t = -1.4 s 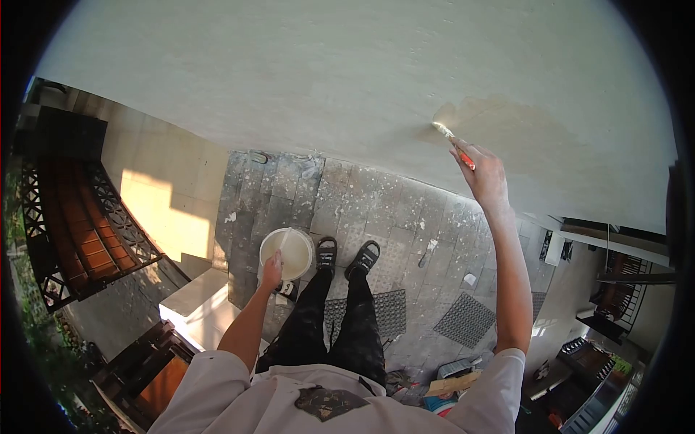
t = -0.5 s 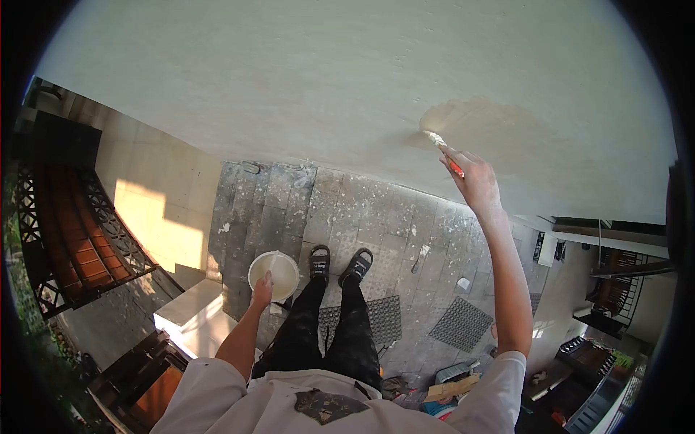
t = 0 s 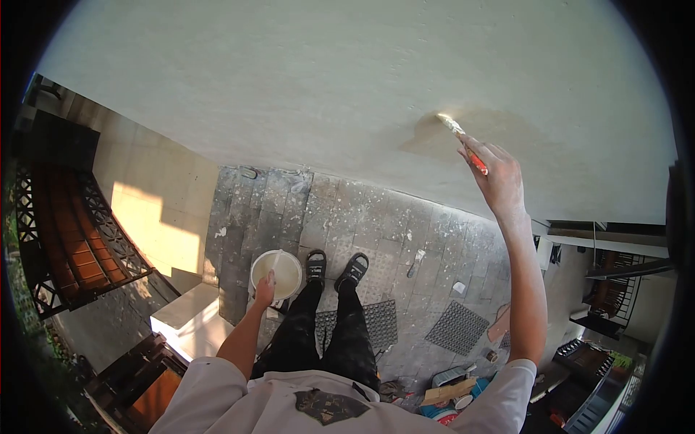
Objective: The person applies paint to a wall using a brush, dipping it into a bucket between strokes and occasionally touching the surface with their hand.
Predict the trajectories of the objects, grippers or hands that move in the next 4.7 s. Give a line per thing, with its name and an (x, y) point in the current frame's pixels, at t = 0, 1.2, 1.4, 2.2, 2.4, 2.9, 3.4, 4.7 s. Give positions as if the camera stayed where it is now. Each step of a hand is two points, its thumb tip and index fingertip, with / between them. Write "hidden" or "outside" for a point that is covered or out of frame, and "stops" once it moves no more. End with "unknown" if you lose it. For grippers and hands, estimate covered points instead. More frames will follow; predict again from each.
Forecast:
paintbrush with orange handle: (462, 136) (478, 148) (439, 164) (430, 160) (428, 149) (447, 154) (411, 154) (291, 256)
white paint bucket: (276, 276) (275, 279) (277, 277) (277, 276) (277, 278) (276, 278) (277, 276) (278, 249)
left hand: (271, 272)/(274, 284) (272, 274)/(274, 287) (272, 273)/(275, 286) (274, 272)/(276, 284) (272, 275)/(275, 287) (272, 274)/(275, 286) (273, 274)/(274, 286) (262, 236)/(283, 262)
right hand: (465, 155)/(466, 136) (472, 172)/(482, 154) (440, 183)/(443, 166) (431, 180)/(435, 160) (428, 168)/(430, 152) (446, 174)/(452, 156) (412, 166)/(414, 153) (290, 251)/(294, 248)

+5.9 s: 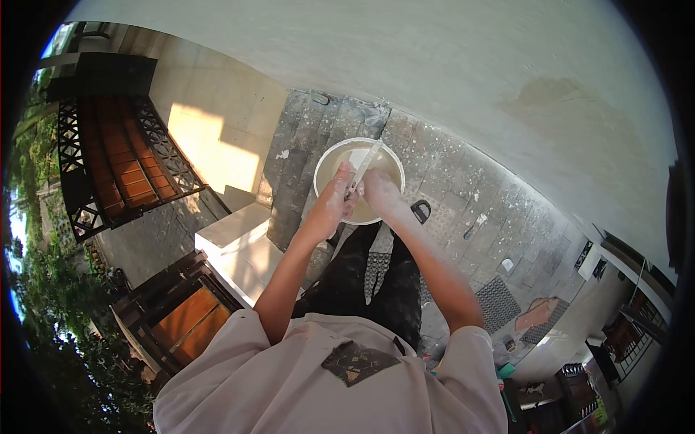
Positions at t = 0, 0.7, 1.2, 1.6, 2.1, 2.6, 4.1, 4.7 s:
paintbrush with orange handle: (363, 190) (400, 185) (412, 190) (421, 193) (447, 191) (457, 191) (532, 119) (556, 114)
white paint bucket: (359, 180) (351, 180) (357, 178) (370, 178) (388, 174) (411, 170) (395, 185) (388, 186)
left hand: (341, 163)/(358, 196) (332, 162)/(350, 194) (334, 161)/(352, 192) (347, 160)/(364, 190) (368, 152)/(382, 184) (396, 147)/(404, 180) (377, 169)/(388, 198) (372, 168)/(381, 197)
right hand: (362, 184)/(365, 184) (417, 181)/(410, 182) (438, 192)/(426, 191) (443, 197)/(434, 192) (471, 199)/(459, 193) (481, 200)/(469, 194) (534, 134)/(535, 118) (560, 134)/(563, 116)

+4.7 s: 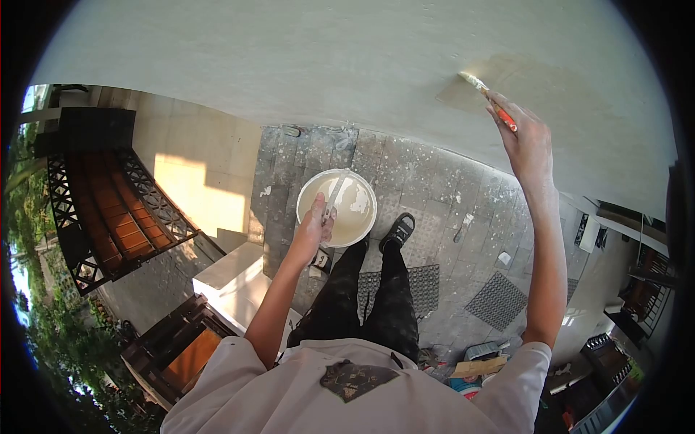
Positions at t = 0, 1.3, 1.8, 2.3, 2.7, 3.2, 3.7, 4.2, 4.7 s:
paintbrush with orange handle: (486, 94) (530, 93) (508, 102) (470, 124) (443, 120) (459, 112) (450, 124) (489, 105) (446, 123)
white paint bucket: (337, 208) (335, 207) (335, 210) (341, 223) (338, 229) (331, 228) (337, 223) stops
left hand: (317, 195)/(334, 220) (315, 196)/(330, 220) (315, 199)/(329, 223) (318, 211)/(333, 234) (315, 220)/(329, 242) (310, 220)/(324, 241) (316, 216)/(330, 238) unknown
right hand: (495, 114)/(495, 94) (527, 126)/(537, 103) (503, 132)/(510, 109) (473, 144)/(472, 126) (446, 132)/(445, 119) (461, 129)/(461, 110) (451, 138)/(453, 121) (487, 131)/(491, 109) (445, 135)/(446, 122)

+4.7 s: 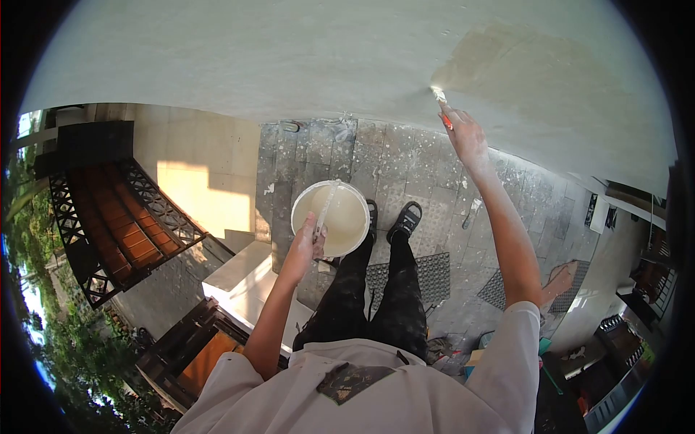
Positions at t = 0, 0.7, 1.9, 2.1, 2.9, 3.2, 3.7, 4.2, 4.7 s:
paintbrush with orange handle: (443, 106) (444, 104) (488, 118) (460, 133) (453, 104) (464, 104) (461, 109) (468, 118) (499, 112)
white paint bucket: (330, 219) (334, 222) (334, 228) (336, 230) (348, 234) (351, 236) stops
left hand: (307, 214)/(323, 236) (314, 218)/(328, 240) (313, 222)/(328, 243) (311, 225)/(327, 245) (320, 229)/(333, 251) (324, 232)/(336, 254) (331, 233)/(342, 254) stops
right hand: (443, 119)/(443, 105) (448, 121)/(446, 104) (505, 147)/(497, 136) (480, 156)/(474, 143) (452, 117)/(447, 124) (459, 120)/(449, 128) (465, 116)/(454, 123) (468, 129)/(456, 136) (496, 133)/(477, 140)

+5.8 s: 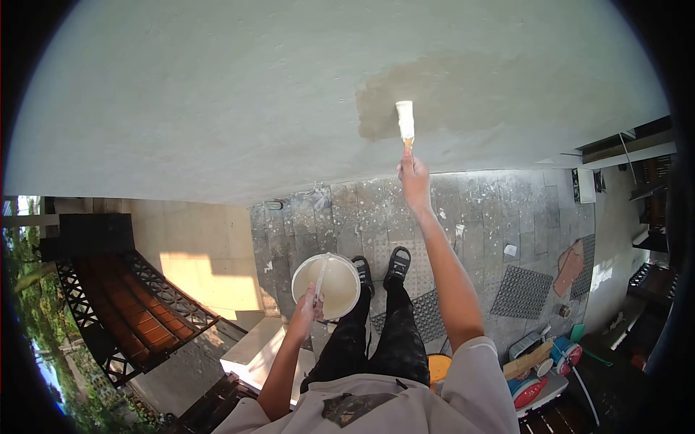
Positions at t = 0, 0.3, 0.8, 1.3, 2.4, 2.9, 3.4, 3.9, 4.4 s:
paintbrush with orange handle: (407, 140) (413, 259) (420, 330) outside (499, 364) (481, 367) (254, 394) (221, 316) hidden
white paint bucket: (326, 286) (313, 300) (277, 348) (249, 379) (387, 397) (304, 394) (222, 344) (205, 323) (208, 317)
left hand: (309, 284)/(321, 301) (289, 294)/(305, 310) (247, 331)/(273, 347) (212, 352)/(249, 367) (324, 402)/(354, 400) (254, 386)/(280, 390) (188, 325)/(215, 336) (177, 295)/(204, 309) (183, 288)/(212, 304)
right hand: (407, 152)/(399, 172) (416, 267)/(410, 276) (427, 327)/(427, 315) (358, 423)/(366, 404) (502, 372)/(486, 351) (491, 355)/(480, 325) (312, 372)/(309, 331) (235, 310)/(239, 301) (257, 289)/(256, 282)

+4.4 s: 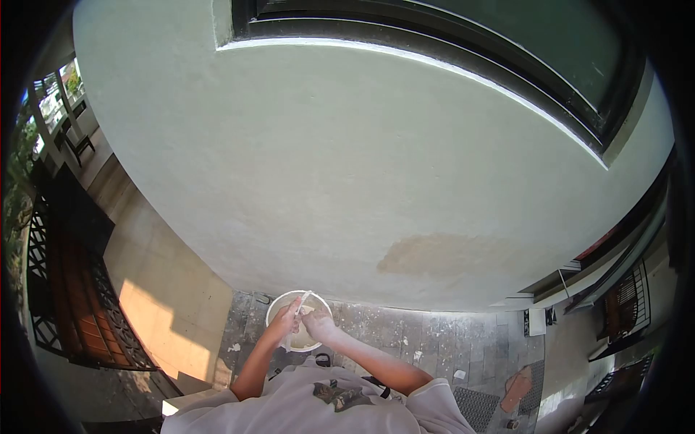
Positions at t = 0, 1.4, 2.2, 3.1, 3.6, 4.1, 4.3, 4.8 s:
white paint bucket: (300, 321) (250, 327) (244, 334) (234, 353) (231, 369) (236, 337) (249, 331) (292, 325)
left hand: (297, 299)/(303, 316) (248, 307)/(257, 321) (239, 314)/(249, 327) (223, 340)/(237, 348) (217, 351)/(232, 360) (221, 324)/(234, 336) (235, 315)/(246, 329) (280, 308)/(288, 323)
right hand: (309, 326)/(309, 323) (262, 115)/(246, 85) (312, 126)/(289, 99) unknown

